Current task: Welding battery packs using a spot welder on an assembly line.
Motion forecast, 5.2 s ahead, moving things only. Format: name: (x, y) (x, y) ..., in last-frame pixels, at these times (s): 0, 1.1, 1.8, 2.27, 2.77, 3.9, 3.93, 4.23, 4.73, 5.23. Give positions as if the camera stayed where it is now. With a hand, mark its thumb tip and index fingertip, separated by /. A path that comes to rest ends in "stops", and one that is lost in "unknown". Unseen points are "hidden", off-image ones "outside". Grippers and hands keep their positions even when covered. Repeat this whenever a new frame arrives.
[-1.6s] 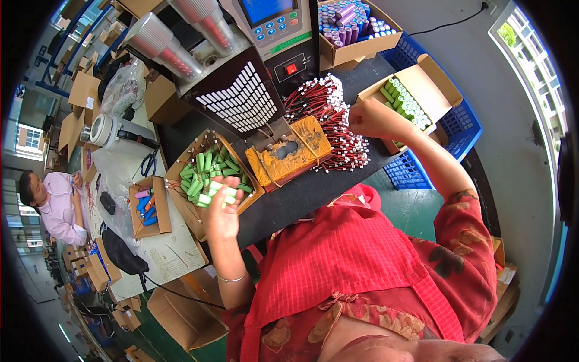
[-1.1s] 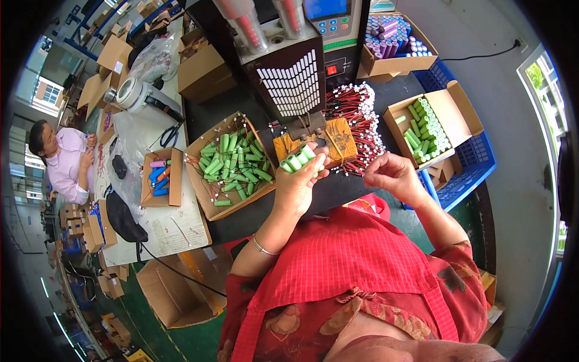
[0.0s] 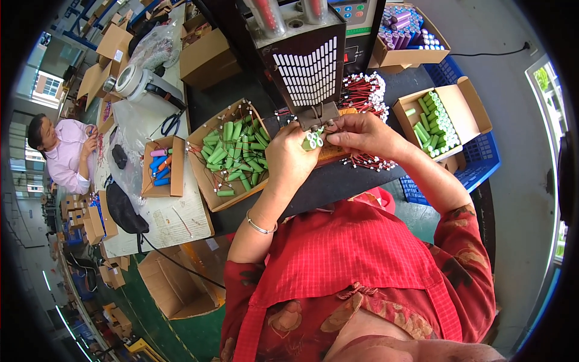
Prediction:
bunch of green battery cells: (313, 139) (305, 140) (236, 157) (302, 153) (313, 154) (299, 143) (302, 143) (310, 139) (270, 143) (239, 156)
red and black connector wire: hidden hidden hidden (387, 154) (342, 149) (337, 153) (332, 145) (330, 134) hidden hidden
left hand: (319, 141)/(312, 129) (318, 138)/(311, 128) (255, 151)/(251, 143) (323, 156)/(318, 138) (335, 154)/(330, 143) (317, 148)/(313, 134) (319, 147)/(313, 133) (322, 139)/(315, 133) (289, 139)/(284, 126) (256, 152)/(254, 143)
right hand: (333, 137)/(330, 138) (328, 128)/(333, 137) (375, 104)/(380, 102) (393, 156)/(395, 155) (349, 151)/(348, 156) (343, 157)/(340, 153) (341, 152)/(339, 149) (336, 135)/(338, 147) (358, 118)/(356, 113) (393, 123)/(396, 123)

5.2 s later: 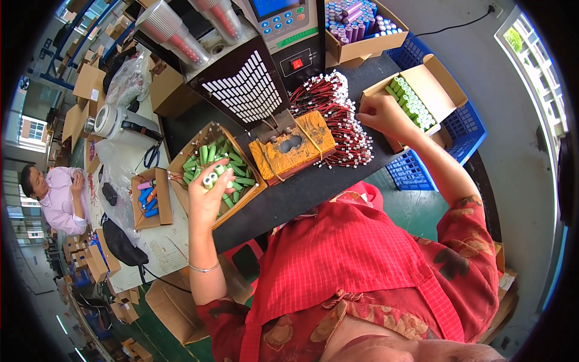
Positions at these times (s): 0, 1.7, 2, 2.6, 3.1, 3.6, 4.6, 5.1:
bunch of green battery cells: (214, 177) (276, 152) (278, 152) (276, 149) (202, 176) (273, 165) (282, 147) (278, 150)
red and black connector wire: (356, 118) (308, 146) (301, 145) (292, 137) hidden hidden hidden hidden
red and black connector wire: hidden hidden hidden hidden (345, 109) (354, 99) (300, 138) (303, 151)
left hand: (229, 171)/(227, 162) (291, 153)/(286, 141) (291, 156)/(286, 147) (286, 148)/(282, 141) (212, 171)/(209, 164) (288, 165)/(286, 152) (294, 146)/(287, 137) (290, 150)/(284, 138)
right hand: (362, 117)/(365, 116) (312, 146)/(311, 150) (305, 147)/(304, 152) (293, 139)/(296, 146) (349, 111)/(353, 107) (363, 107)/(364, 105) (305, 141)/(308, 145) (308, 155)/(308, 156)

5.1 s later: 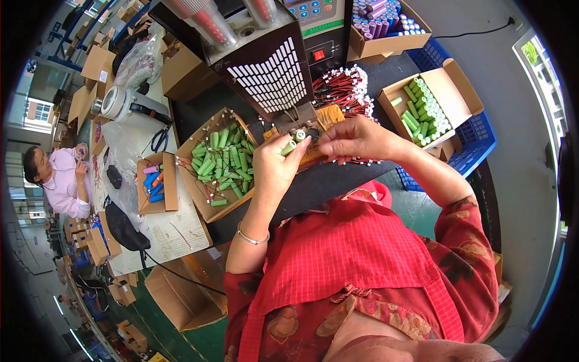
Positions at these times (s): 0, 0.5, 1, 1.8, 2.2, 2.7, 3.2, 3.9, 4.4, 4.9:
bunch of green battery cells: (293, 142) (288, 149) (295, 140) (229, 155) (295, 145) (302, 133) (301, 139) (302, 133) (261, 140) hidden
red and black connector wire: (319, 145) (321, 155) (314, 133) hidden hidden hidden hidden hidden hidden hidden
red and black connector wire: hidden hidden hidden (376, 115) (369, 135) (338, 140) (335, 138) (314, 133) hidden hidden
left hand: (306, 143)/(300, 130) (304, 154)/(299, 144) (304, 139)/(300, 134) (237, 156)/(232, 142) (301, 153)/(294, 139) (308, 138)/(303, 129) (303, 147)/(301, 138) (303, 140)/(301, 130) (265, 146)/(254, 133) (318, 175)/(323, 170)
right hand: (325, 150)/(324, 151) (332, 163)/(333, 156) (319, 138)/(322, 143) (382, 119)/(378, 114) (374, 141)/(377, 140) (344, 147)/(346, 152) (341, 143)/(340, 146) (322, 139)/(321, 135) (350, 128)/(347, 118) (419, 144)/(414, 137)

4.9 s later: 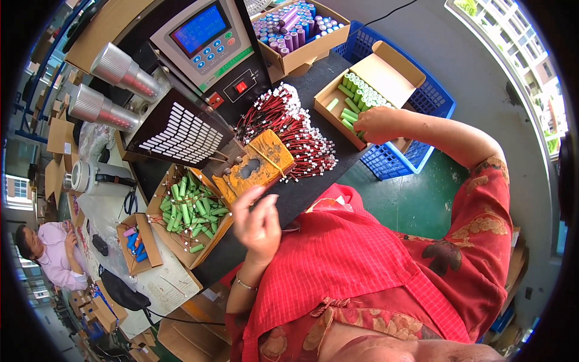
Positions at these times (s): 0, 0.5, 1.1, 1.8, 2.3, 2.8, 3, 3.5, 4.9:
bunch of green battery cells: hidden hidden (328, 115) (326, 140) (327, 183) (282, 190) (248, 191) (243, 189) (237, 180)
red and black connector wire: hidden hidden hidden hidden hidden (298, 107) (304, 139) (274, 169) (258, 163)
left hand: (269, 203)/(270, 197) (341, 155)/(346, 151) (341, 116)/(333, 104) (340, 142)/(333, 128) (341, 184)/(341, 172) (300, 191)/(298, 180) (267, 186)/(261, 174) (260, 183)/(250, 175) (249, 173)/(242, 173)
right hand: (369, 138)/(362, 133) (365, 143)/(355, 138) (338, 105)/(333, 101) (336, 131)/(328, 116) (295, 120)/(292, 118) (301, 109)/(297, 105) (310, 147)/(306, 144) (274, 170)/(279, 175) (264, 165)/(268, 169)

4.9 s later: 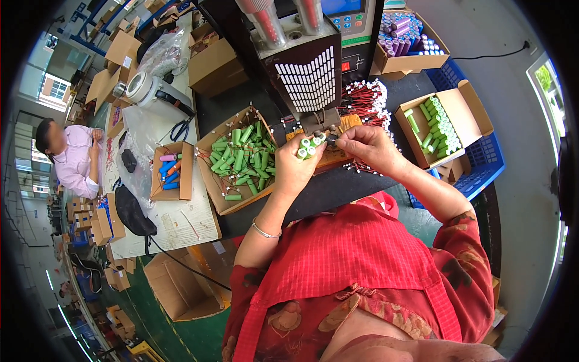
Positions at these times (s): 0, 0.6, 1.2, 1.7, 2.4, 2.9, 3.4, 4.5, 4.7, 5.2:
bunch of green battery cells: (309, 146) (309, 146) (246, 173) (270, 157) (315, 146) (305, 155) (310, 146) (236, 161) (257, 165) (319, 157)
red and black connector wire: hidden hidden hidden (393, 140) (341, 139) (342, 164) (332, 136) hidden hidden hidden
red and black connector wire: hidden hidden hidden hidden hidden hidden hidden hidden (392, 151) (395, 129)
left hand: (324, 144)/(316, 141) (322, 145)/(314, 137) (256, 171)/(253, 163) (287, 153)/(282, 142) (327, 145)/(319, 142) (322, 161)/(323, 144) (322, 148)/(315, 138) (252, 155)/(247, 148) (272, 161)/(268, 149) (337, 155)/(334, 142)
right hand: (341, 142)/(342, 148) (338, 135)/(335, 139) (385, 159)/(391, 156) (394, 142)/(395, 143) (346, 143)/(348, 145) (353, 168)/(349, 163) (338, 140)/(336, 140) (391, 155)/(393, 153) (397, 154)/(398, 154) (404, 140)/(406, 138)

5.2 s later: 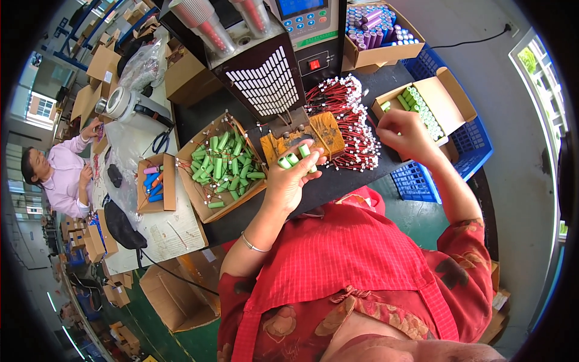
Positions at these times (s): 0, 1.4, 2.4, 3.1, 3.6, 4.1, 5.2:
bunch of green battery cells: (295, 158) (289, 153) (281, 154) (282, 146) (212, 162) (299, 160) (292, 143)
red and black connector wire: (372, 123) (319, 137) (318, 140) (305, 135) hidden hidden hidden
red and black connector wire: hidden hidden hidden hidden hidden (361, 130) (308, 137)
left hand: (312, 155)/(310, 142) (307, 151)/(301, 139) (298, 153)/(294, 142) (290, 147)/(287, 142) (224, 157)/(219, 149) (316, 160)/(315, 147) (304, 143)/(299, 132)
right hand: (381, 134)/(384, 132) (323, 142)/(324, 145) (324, 144)/(326, 151) (318, 134)/(318, 136) (360, 109)/(357, 105) (371, 124)/(369, 122) (312, 142)/(315, 142)

